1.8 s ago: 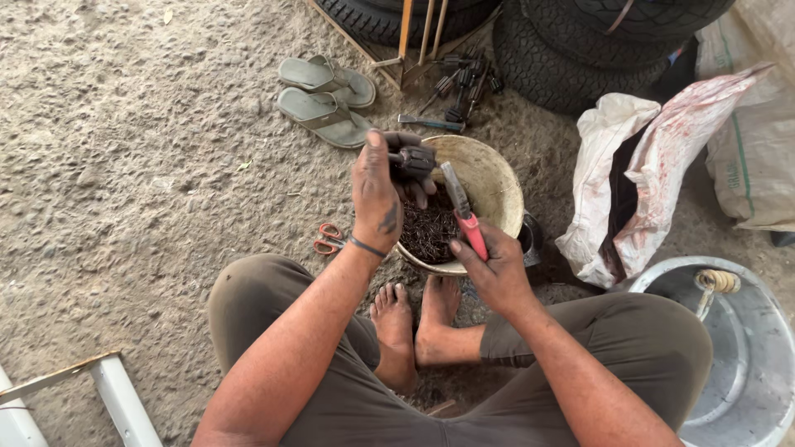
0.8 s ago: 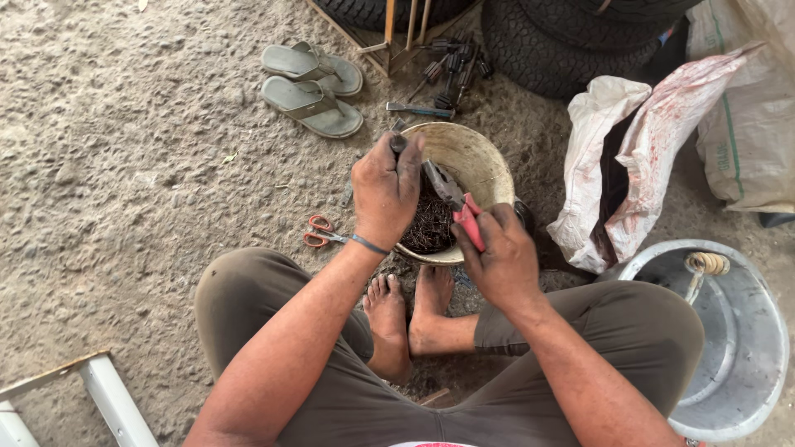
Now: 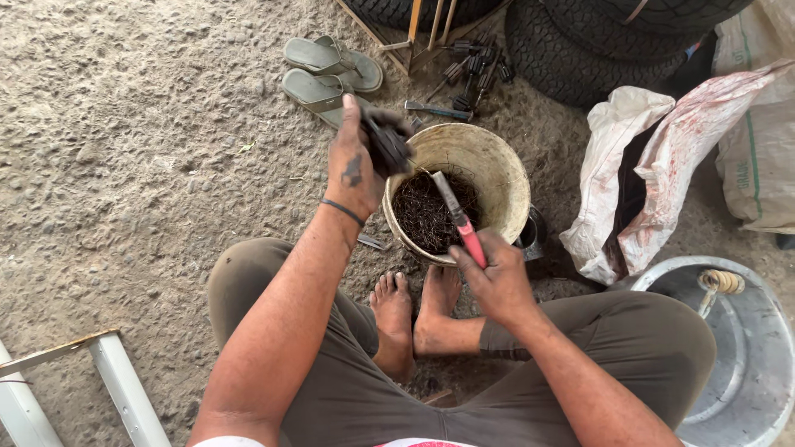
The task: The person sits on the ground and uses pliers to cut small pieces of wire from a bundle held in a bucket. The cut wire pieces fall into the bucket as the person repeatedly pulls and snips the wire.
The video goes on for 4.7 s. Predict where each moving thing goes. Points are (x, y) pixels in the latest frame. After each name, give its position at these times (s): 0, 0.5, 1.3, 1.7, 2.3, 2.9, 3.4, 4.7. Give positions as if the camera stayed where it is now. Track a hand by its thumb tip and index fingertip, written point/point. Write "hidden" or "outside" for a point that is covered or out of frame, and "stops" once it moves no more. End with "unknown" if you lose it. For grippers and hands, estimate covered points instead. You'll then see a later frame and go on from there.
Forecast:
red-handled pliers: (463, 225) (481, 222) (484, 210) (468, 219) (652, 164) (502, 222) (505, 226) (510, 205)
black motor armature with wire windings: (386, 145) (405, 171) (416, 179) (416, 181) (440, 212) (413, 177) (419, 171) (444, 167)
left hand: (350, 102)/(391, 126) (388, 124)/(410, 137) (402, 127)/(436, 152) (407, 122)/(441, 155) (449, 175)/(456, 191) (420, 165)/(427, 141) (420, 178)/(432, 143) (457, 191)/(450, 152)
right hand: (454, 252)/(465, 253) (471, 243)/(486, 237) (476, 235)/(488, 214) (468, 247)/(478, 230) (629, 167)/(606, 193) (507, 254)/(517, 250) (514, 258)/(522, 238) (507, 236)/(516, 221)

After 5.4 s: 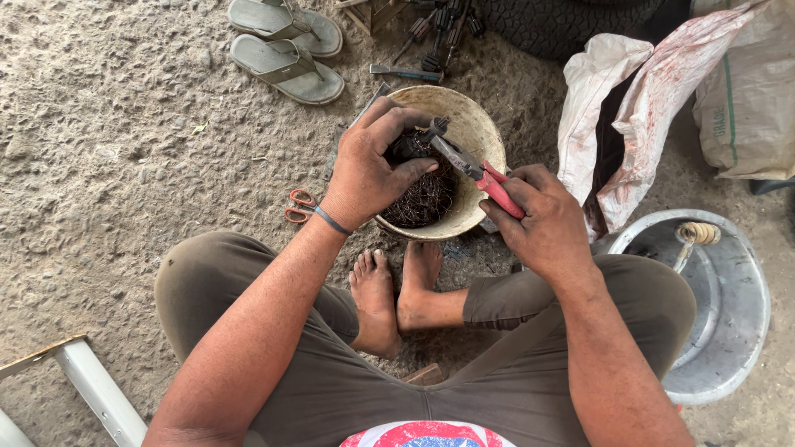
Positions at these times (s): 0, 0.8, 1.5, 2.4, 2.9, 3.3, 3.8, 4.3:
red-handled pliers: (483, 178) (467, 190) (467, 181) (455, 188) (414, 200) (409, 204) (446, 202) (457, 194)
black motor armature with wire windings: (415, 140) (411, 124) (360, 106) (404, 147) (374, 125) (365, 125) (379, 139) (363, 136)
left hand: (433, 169)/(427, 118) (432, 147)/(414, 107) (341, 96)/(353, 75) (406, 111)/(415, 130) (364, 92)/(373, 100) (333, 83)/(345, 99) (382, 102)/(384, 101) (349, 93)/(369, 99)
right hand: (484, 209)/(499, 186) (461, 218)/(456, 218) (459, 212)/(471, 201) (448, 214)/(461, 204) (405, 232)/(414, 239) (405, 246)/(416, 247) (437, 233)/(454, 226) (447, 227)/(464, 213)

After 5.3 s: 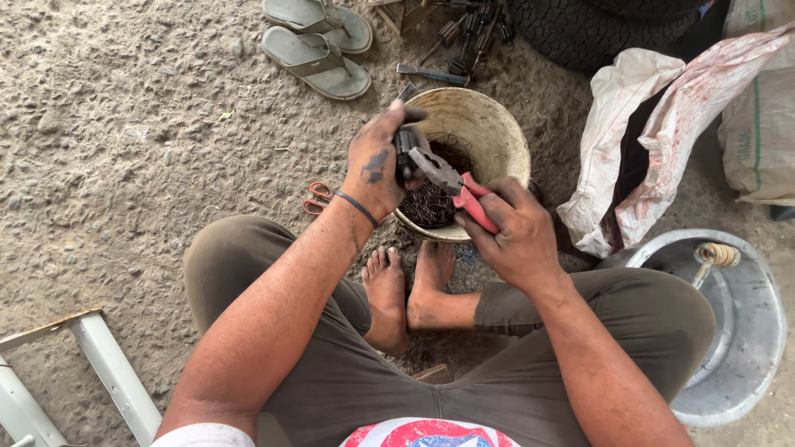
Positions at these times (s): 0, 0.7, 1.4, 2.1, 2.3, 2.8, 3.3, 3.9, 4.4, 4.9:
red-handled pliers: (462, 192) (468, 202) (476, 189) (470, 203) (477, 197) (474, 197) (492, 177) (477, 175) (469, 187) (463, 178)
black motor armature with wire windings: (409, 147) (420, 159) (420, 156) (435, 152) (436, 164) (425, 141) (424, 135) (436, 131) (434, 122) (425, 101)
left hand: (394, 102)/(420, 114) (437, 106)/(472, 122) (426, 108)/(454, 118) (458, 149)/(486, 128) (454, 196)/(478, 123) (448, 164)/(431, 122) (443, 154)/(441, 128) (452, 156)/(444, 111) (448, 143)/(440, 102) (431, 116)/(432, 83)
right hand: (459, 222)/(472, 202) (482, 231)/(466, 239) (473, 217)/(492, 198) (492, 232)/(470, 243) (489, 227)/(475, 234) (478, 230)/(472, 226) (490, 206)/(484, 212) (471, 206)/(481, 199) (488, 208)/(477, 236) (482, 202)/(466, 224)

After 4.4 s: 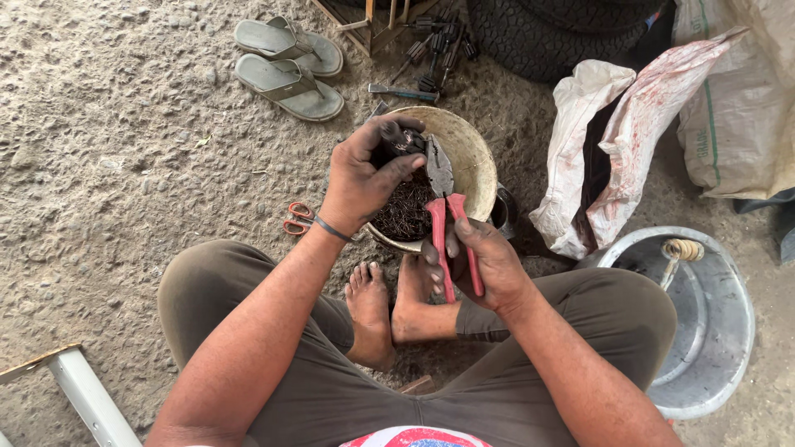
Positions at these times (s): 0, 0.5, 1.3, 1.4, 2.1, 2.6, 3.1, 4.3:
red-handled pliers: (445, 202) (439, 194) (453, 190) (450, 196) (448, 195) (445, 197) (426, 215) (457, 199)
black motor armature with wire windings: (407, 143) (398, 123) (414, 152) (412, 150) (404, 138) (404, 140) (384, 142) (394, 165)
left hand: (423, 162)/(412, 124) (404, 137)/(404, 106) (426, 165)/(415, 132) (426, 165)/(413, 133) (416, 155)/(406, 121) (399, 135)/(400, 127) (358, 124)/(384, 132) (385, 126)/(416, 150)
right hand: (464, 222)/(456, 249) (458, 216)/(445, 238) (450, 223)/(464, 223) (447, 226)/(448, 231) (443, 227)/(440, 227) (435, 231)/(437, 222) (423, 249)/(430, 244) (447, 236)/(458, 224)

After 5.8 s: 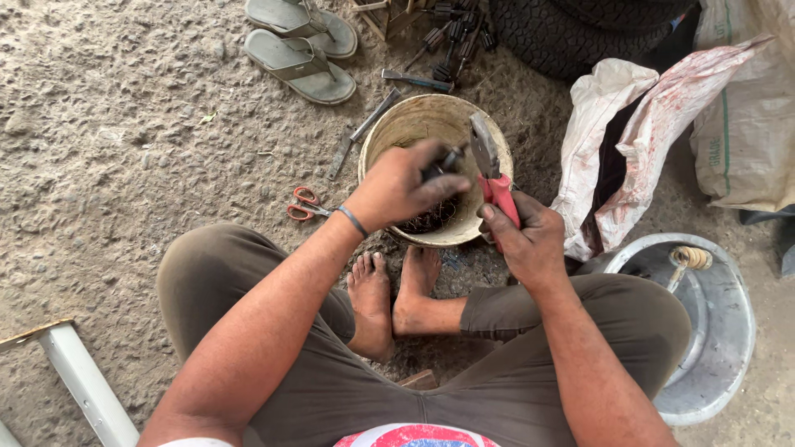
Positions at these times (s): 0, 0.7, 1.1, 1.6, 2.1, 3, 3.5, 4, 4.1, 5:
red-handled pliers: (493, 181) (501, 183) (491, 184) (503, 177) (459, 187) (443, 198) (481, 177) (488, 175) (481, 181) (464, 186)
black motor armature with wire windings: (437, 168) (413, 139) (385, 116) (397, 124) (422, 137) (378, 112) (403, 133) (417, 146) (412, 153) (416, 147)
left hand: (461, 188)/(443, 169) (434, 150)/(412, 126) (393, 97)/(390, 103) (415, 122)/(413, 103) (440, 150)/(431, 115) (357, 81)/(377, 85) (390, 108)/(418, 118) (410, 119)/(429, 138) (405, 112)/(423, 142) (413, 111)/(431, 133)
right hand: (485, 210)/(485, 207) (490, 213)/(497, 212) (483, 211)/(490, 208) (494, 203)/(490, 207) (456, 219)/(462, 215) (441, 236)/(444, 235) (466, 215)/(482, 215) (474, 211)/(490, 214) (468, 212)/(483, 213) (461, 217)/(484, 210)

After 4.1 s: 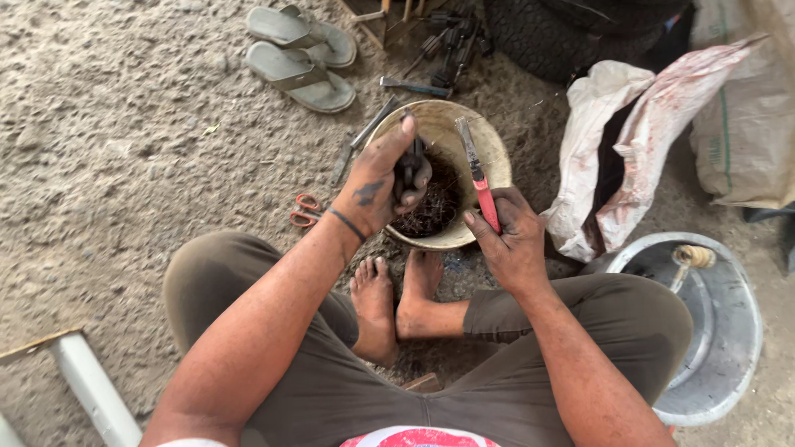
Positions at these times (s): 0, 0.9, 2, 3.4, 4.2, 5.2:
red-handled pliers: (479, 184) (462, 189) (474, 191) (466, 180) (450, 197) (483, 183)
black motor armature with wire windings: (411, 158) (415, 151) (418, 150) (423, 136) (402, 116) (393, 134)
left hand: (403, 118)/(422, 146) (411, 116)/(430, 137) (433, 167)/(417, 134) (436, 154)/(423, 115) (408, 125)/(401, 98) (378, 123)/(400, 111)
right hand: (468, 215)/(482, 215) (460, 220)/(483, 212) (473, 222)/(477, 217) (461, 212)/(480, 212) (468, 226)/(457, 246) (474, 214)/(488, 220)

